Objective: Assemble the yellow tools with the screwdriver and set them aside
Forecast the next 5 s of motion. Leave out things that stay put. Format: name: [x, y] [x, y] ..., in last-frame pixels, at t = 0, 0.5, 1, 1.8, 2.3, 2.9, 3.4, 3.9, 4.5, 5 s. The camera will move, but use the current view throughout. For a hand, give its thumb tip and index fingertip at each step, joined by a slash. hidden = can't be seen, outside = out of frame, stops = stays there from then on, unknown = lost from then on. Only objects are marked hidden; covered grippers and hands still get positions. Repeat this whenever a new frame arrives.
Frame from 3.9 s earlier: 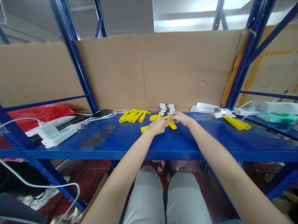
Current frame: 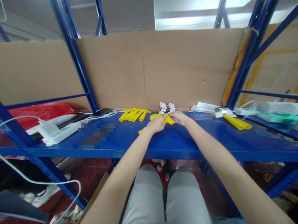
yellow T-shaped scraper: [157, 124] [156, 116] [154, 125] stops
left hand: [165, 122]/[167, 116] [162, 109]/[164, 109] [157, 114]/[156, 111] [159, 120]/[160, 116] [159, 120]/[161, 116] stops
right hand: [168, 116]/[167, 114] [176, 116]/[173, 114] [177, 117]/[174, 117] [174, 117]/[175, 115] [173, 117]/[174, 115] [171, 113]/[169, 114] [163, 113]/[164, 112] [161, 116]/[163, 116] stops

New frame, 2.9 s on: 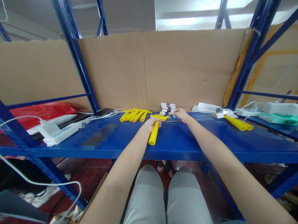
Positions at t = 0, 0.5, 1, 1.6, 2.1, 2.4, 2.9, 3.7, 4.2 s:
right hand: [172, 114]/[170, 114] [164, 113]/[165, 113] [162, 117]/[164, 116] [162, 117]/[164, 118] [162, 118]/[164, 118] [162, 118]/[165, 118] [161, 117]/[164, 115] stops

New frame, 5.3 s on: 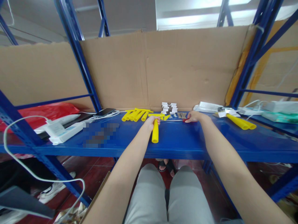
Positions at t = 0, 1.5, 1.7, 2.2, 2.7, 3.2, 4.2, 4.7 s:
yellow T-shaped scraper: [156, 127] [155, 127] [155, 127] [155, 127] [155, 126] [155, 127] [154, 126] [148, 108]
red-handled screwdriver: hidden [186, 106] [184, 107] [183, 108] [182, 106] [180, 107] [180, 111] [179, 106]
left hand: [159, 119]/[159, 115] [158, 119]/[158, 116] [159, 119]/[158, 116] [159, 119]/[158, 116] [159, 119]/[158, 115] [159, 118]/[158, 116] [157, 117]/[157, 116] [153, 106]/[153, 106]

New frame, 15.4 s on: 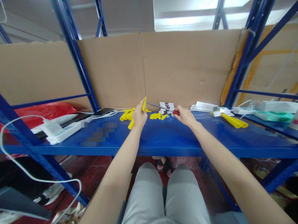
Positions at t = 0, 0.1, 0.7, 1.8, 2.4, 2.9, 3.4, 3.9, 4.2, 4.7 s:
yellow T-shaped scraper: [140, 112] [140, 112] [140, 112] [139, 112] [140, 112] [141, 114] [145, 123] stops
red-handled screwdriver: [169, 110] [169, 110] [168, 110] [168, 110] [168, 111] [170, 111] [176, 117] stops
left hand: [143, 109]/[144, 98] [143, 109]/[144, 98] [143, 108]/[144, 98] [143, 107]/[143, 97] [144, 108]/[144, 97] [145, 112]/[147, 100] [152, 120]/[156, 114] [154, 122]/[159, 115] stops
right hand: [174, 113]/[174, 111] [174, 113]/[174, 112] [173, 113]/[174, 111] [172, 113]/[173, 112] [172, 114]/[173, 113] [173, 114]/[173, 113] [177, 118]/[177, 118] [178, 122]/[176, 121] [176, 121]/[175, 120] [175, 121]/[173, 118]

